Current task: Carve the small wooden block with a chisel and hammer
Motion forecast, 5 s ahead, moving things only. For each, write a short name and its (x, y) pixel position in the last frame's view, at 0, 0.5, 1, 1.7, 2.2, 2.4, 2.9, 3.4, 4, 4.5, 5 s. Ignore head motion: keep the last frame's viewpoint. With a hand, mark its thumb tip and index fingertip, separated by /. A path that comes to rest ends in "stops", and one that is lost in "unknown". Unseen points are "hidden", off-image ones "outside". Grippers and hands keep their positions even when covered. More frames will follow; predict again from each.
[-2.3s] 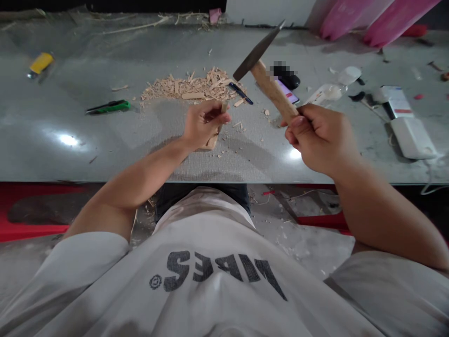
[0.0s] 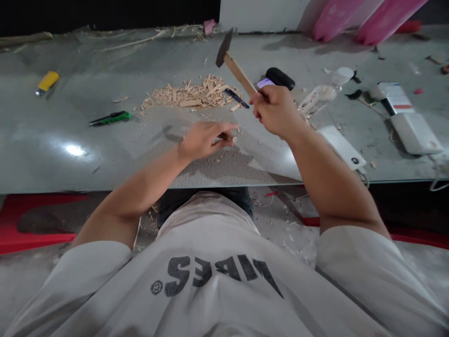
wooden-handled hammer: (239, 75) (237, 68) (237, 71) (237, 72) (236, 71) (236, 71) (236, 70) (242, 65) (266, 57) (258, 60) (255, 62)
small wooden-handled chisel: (230, 135) (230, 135) (230, 142) (229, 142) (230, 141) (230, 141) (230, 140) (222, 132) (214, 124) (214, 124) (219, 121)
right hand: (239, 92)/(254, 108) (228, 101)/(235, 110) (231, 118)/(235, 114) (233, 122)/(234, 116) (234, 119)/(234, 114) (232, 121)/(233, 114) (233, 119)/(232, 114) (238, 101)/(236, 104) (249, 85)/(254, 87) (244, 88)/(250, 94) (239, 92)/(242, 97)

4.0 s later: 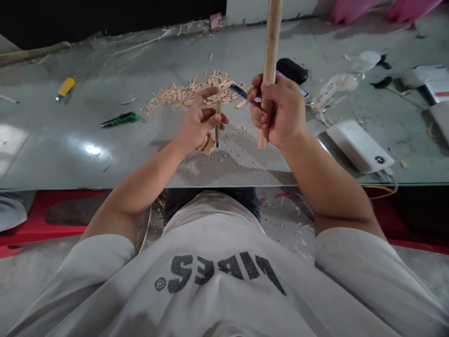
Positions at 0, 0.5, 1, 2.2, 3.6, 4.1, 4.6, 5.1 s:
wooden-handled hammer: (272, 47) (263, 52) (259, 53) (249, 61) (242, 59) (256, 96) (266, 86) (258, 90)
small wooden-handled chisel: (218, 123) (219, 122) (222, 119) (218, 119) (219, 115) (219, 112) (221, 112) (224, 110)
left hand: (217, 119)/(216, 93) (220, 117)/(218, 96) (220, 139)/(214, 106) (221, 128)/(223, 99) (225, 127)/(213, 93) (222, 122)/(207, 85) (227, 119)/(212, 83) (230, 123)/(213, 82)
right hand: (253, 79)/(260, 82) (247, 83)/(255, 89) (242, 88)/(246, 92) (237, 94)/(235, 97) (237, 83)/(241, 98) (268, 125)/(285, 132) (288, 118)/(297, 126) (267, 112)/(289, 127)

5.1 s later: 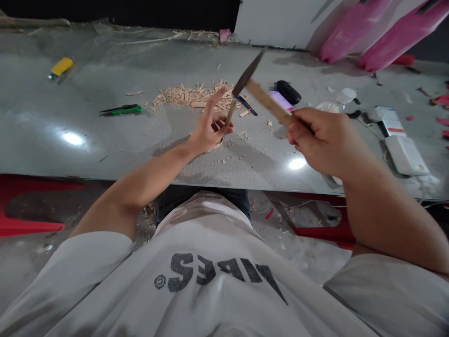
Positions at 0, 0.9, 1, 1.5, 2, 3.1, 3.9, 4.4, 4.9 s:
wooden-handled hammer: (268, 103) (278, 88) (279, 86) (270, 102) (267, 107) (271, 98) (275, 94) (271, 104) (273, 103)
left hand: (234, 129)/(223, 89) (231, 125)/(224, 90) (231, 125)/(224, 90) (234, 129)/(223, 87) (236, 131)/(223, 87) (232, 139)/(233, 99) (229, 128)/(230, 93) (229, 136)/(238, 101) (231, 139)/(236, 99)

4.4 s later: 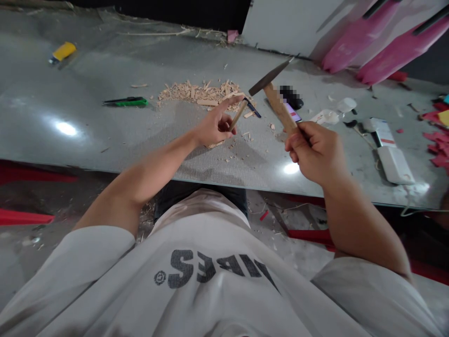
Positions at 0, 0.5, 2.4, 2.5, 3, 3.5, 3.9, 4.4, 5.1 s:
wooden-handled hammer: (279, 107) (281, 105) (271, 117) (286, 97) (280, 72) (267, 85) (259, 93) (249, 96) (248, 98)
small wooden-handled chisel: (236, 117) (237, 118) (235, 119) (235, 119) (237, 118) (237, 120) (240, 130) (239, 134) (237, 134)
left hand: (233, 135)/(245, 101) (235, 139)/(243, 99) (237, 136)/(245, 101) (236, 135)/(243, 100) (237, 134)/(240, 94) (233, 133)/(238, 90) stops
right hand: (279, 130)/(288, 147) (282, 132)/(291, 148) (274, 135)/(287, 148) (281, 130)/(288, 144) (269, 85)/(266, 106) unknown

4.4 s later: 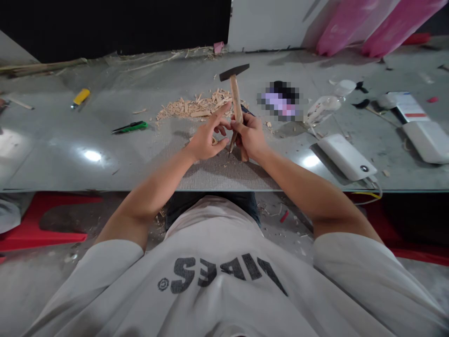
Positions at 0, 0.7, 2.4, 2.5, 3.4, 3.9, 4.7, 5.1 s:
wooden-handled hammer: (236, 101) (236, 103) hidden (234, 99) (233, 97) (233, 98) (264, 70) (264, 101)
small wooden-handled chisel: (234, 139) (232, 139) (226, 139) (226, 139) (217, 124) (220, 126) stops
left hand: (227, 136)/(225, 102) (225, 135)/(224, 100) (231, 133)/(226, 101) (227, 137)/(223, 100) (221, 120)/(210, 89) (219, 127)/(208, 92) (224, 126)/(208, 91) (224, 130)/(207, 93)

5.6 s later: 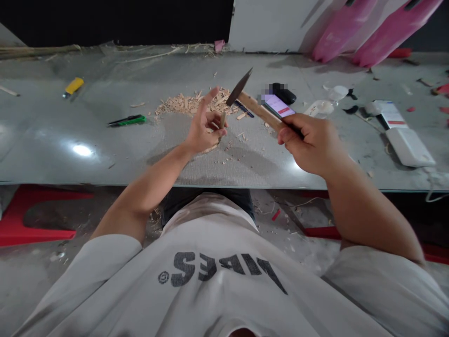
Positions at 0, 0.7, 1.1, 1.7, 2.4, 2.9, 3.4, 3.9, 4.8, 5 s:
wooden-handled hammer: (258, 110) (257, 112) (252, 118) (255, 114) (267, 101) (260, 102) (259, 104) (258, 105) (252, 105) (258, 92)
small wooden-handled chisel: (222, 125) (222, 126) (223, 125) (223, 125) (222, 124) (219, 120) (219, 119) (219, 120) (220, 115) (221, 116)
left hand: (220, 133)/(212, 90) (231, 134)/(220, 89) (228, 135)/(218, 91) (228, 130)/(220, 90) (224, 134)/(217, 91) (224, 122)/(215, 84) (225, 122)/(214, 86) (221, 123)/(213, 87) (224, 128)/(218, 95) (224, 128)/(217, 93)
right hand: (265, 133)/(280, 141) (264, 132)/(278, 145) (261, 137)/(276, 148) (263, 134)/(275, 148) (272, 126)/(275, 141) (266, 128)/(268, 140) (262, 129)/(268, 140) (263, 128)/(267, 142) (256, 119)/(270, 138) (260, 115)/(274, 132)

